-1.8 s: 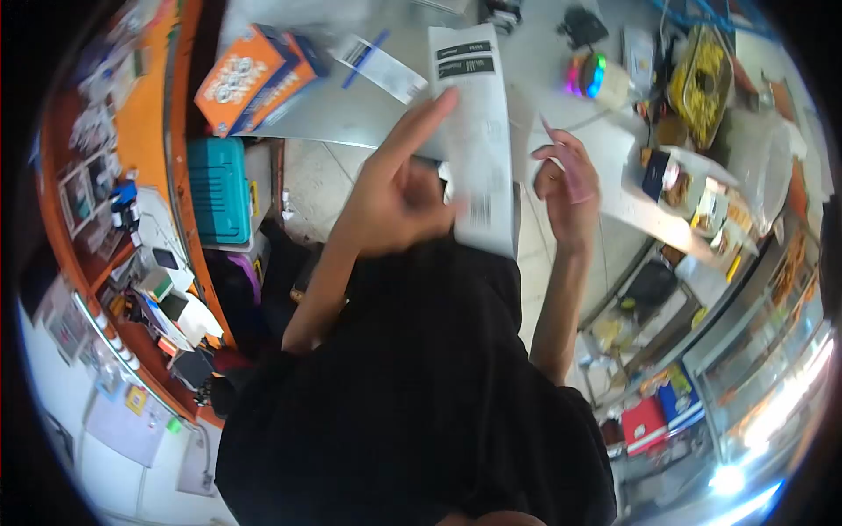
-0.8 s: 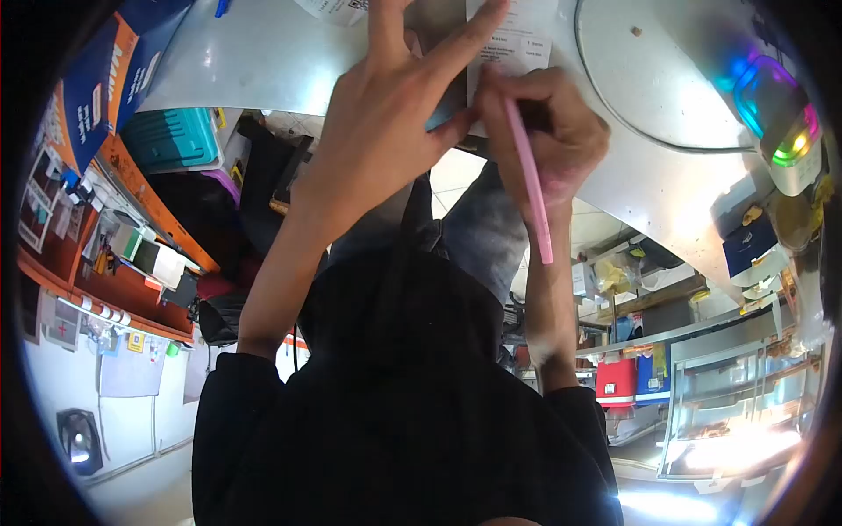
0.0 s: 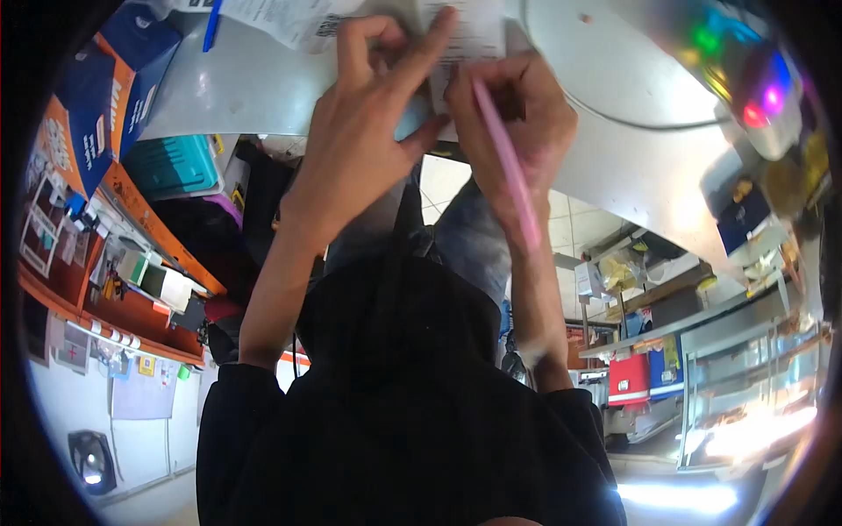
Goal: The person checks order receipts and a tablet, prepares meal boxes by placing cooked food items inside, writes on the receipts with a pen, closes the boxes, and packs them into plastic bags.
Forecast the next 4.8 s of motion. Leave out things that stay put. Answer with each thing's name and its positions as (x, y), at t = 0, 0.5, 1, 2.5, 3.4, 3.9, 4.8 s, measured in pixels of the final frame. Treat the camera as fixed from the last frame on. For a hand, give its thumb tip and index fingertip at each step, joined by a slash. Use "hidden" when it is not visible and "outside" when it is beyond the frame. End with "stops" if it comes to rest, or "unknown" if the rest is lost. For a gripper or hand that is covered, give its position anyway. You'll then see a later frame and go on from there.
white order receipt: (467, 37) (456, 44) (455, 15) stops
pink pen: (504, 160) (537, 62) (537, 62) (537, 62) (537, 62) (537, 62) hidden
orange Mang Katsu meal box: (746, 218) (744, 218) (715, 255) (698, 213) (622, 266) (496, 260) (434, 164)
left hand: (429, 119)/(465, 23) (432, 117)/(462, 21) (715, 275)/(738, 269) (743, 227)/(747, 223) (577, 319)/(674, 284) (429, 343)/(466, 305) (351, 295)/(393, 271)
right hand: (459, 84)/(480, 76) (718, 233)/(721, 242) (687, 330)/(699, 312) (745, 244)/(750, 245) unknown

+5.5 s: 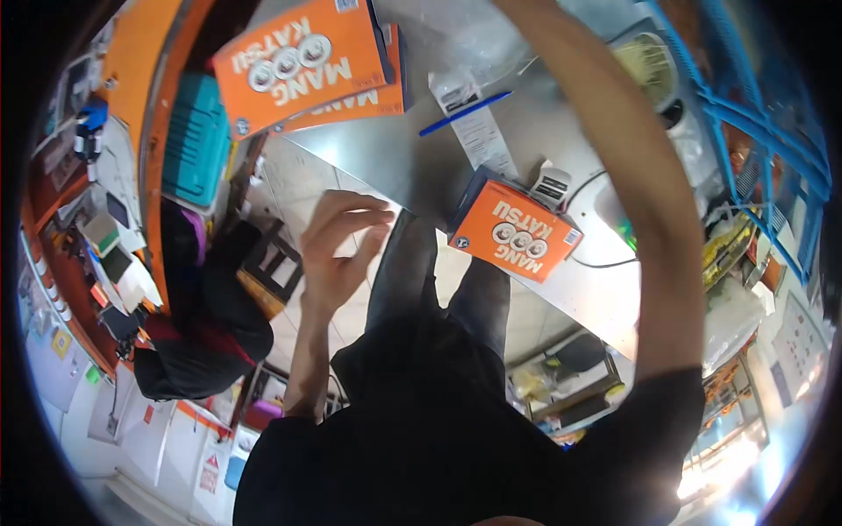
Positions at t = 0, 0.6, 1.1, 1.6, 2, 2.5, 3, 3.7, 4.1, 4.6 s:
clear plastic bag: hidden hidden (600, 229) (452, 440) (392, 468) (375, 372) (324, 273) (197, 280) hidden hidden

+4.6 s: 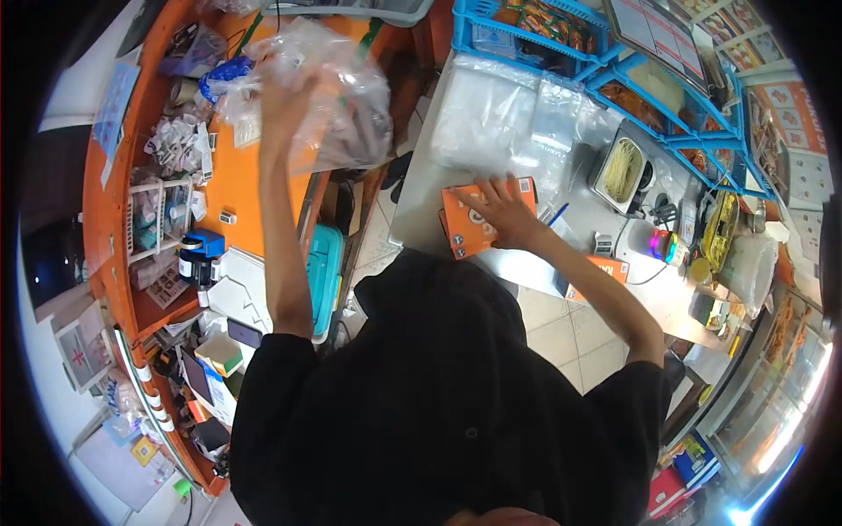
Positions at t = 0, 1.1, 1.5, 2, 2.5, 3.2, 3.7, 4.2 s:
orange Mang Katsu meal box: (489, 213) (534, 91) (533, 93) (507, 133) stops
clear plastic bag: (329, 99) (533, 87) (539, 127) (499, 114) (516, 120) (515, 115) stops
left hand: (300, 75)/(277, 63) (469, 189)/(474, 183) (488, 241)/(489, 228) (448, 53)/(461, 38) (454, 77)/(469, 61) (445, 73)/(464, 57) (443, 71)/(461, 56) (438, 55)/(442, 56)
right hand: (492, 239)/(457, 188) (558, 89)/(554, 76) (529, 80)/(526, 95) (494, 142)/(495, 119) (692, 96)/(699, 87) (713, 53)/(694, 57) (723, 63)/(696, 73) (714, 118)/(721, 129)

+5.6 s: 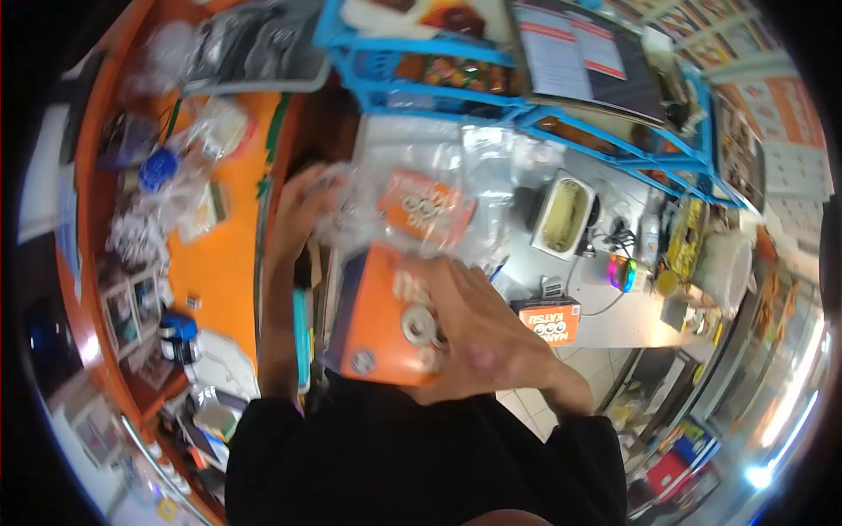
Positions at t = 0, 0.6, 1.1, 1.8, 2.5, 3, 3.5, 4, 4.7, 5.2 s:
orange Mang Katsu meal box: (395, 318) (426, 202) stops
clear plastic bag: (401, 210) (399, 206) (403, 216) hidden hidden (427, 205) stops
white order receipt: hidden hidden hidden (166, 363) (166, 393) (139, 441) (145, 445) (140, 345) hidden hidden
left hand: (330, 187)/(340, 180) (372, 141)/(373, 125) (343, 239)/(327, 205) (242, 440)/(243, 429) (193, 443)/(197, 434) (134, 422)/(133, 412) (143, 427)/(144, 401) (145, 317)/(150, 312) outside outside/(683, 519)
right hand: (414, 366)/(401, 257) (422, 222)/(421, 177) (447, 233)/(451, 205) (170, 349)/(172, 346) (178, 387)/(174, 375) (167, 440)/(161, 424) (160, 427)/(161, 419) (208, 475)/(197, 474) outside outside/(628, 522)

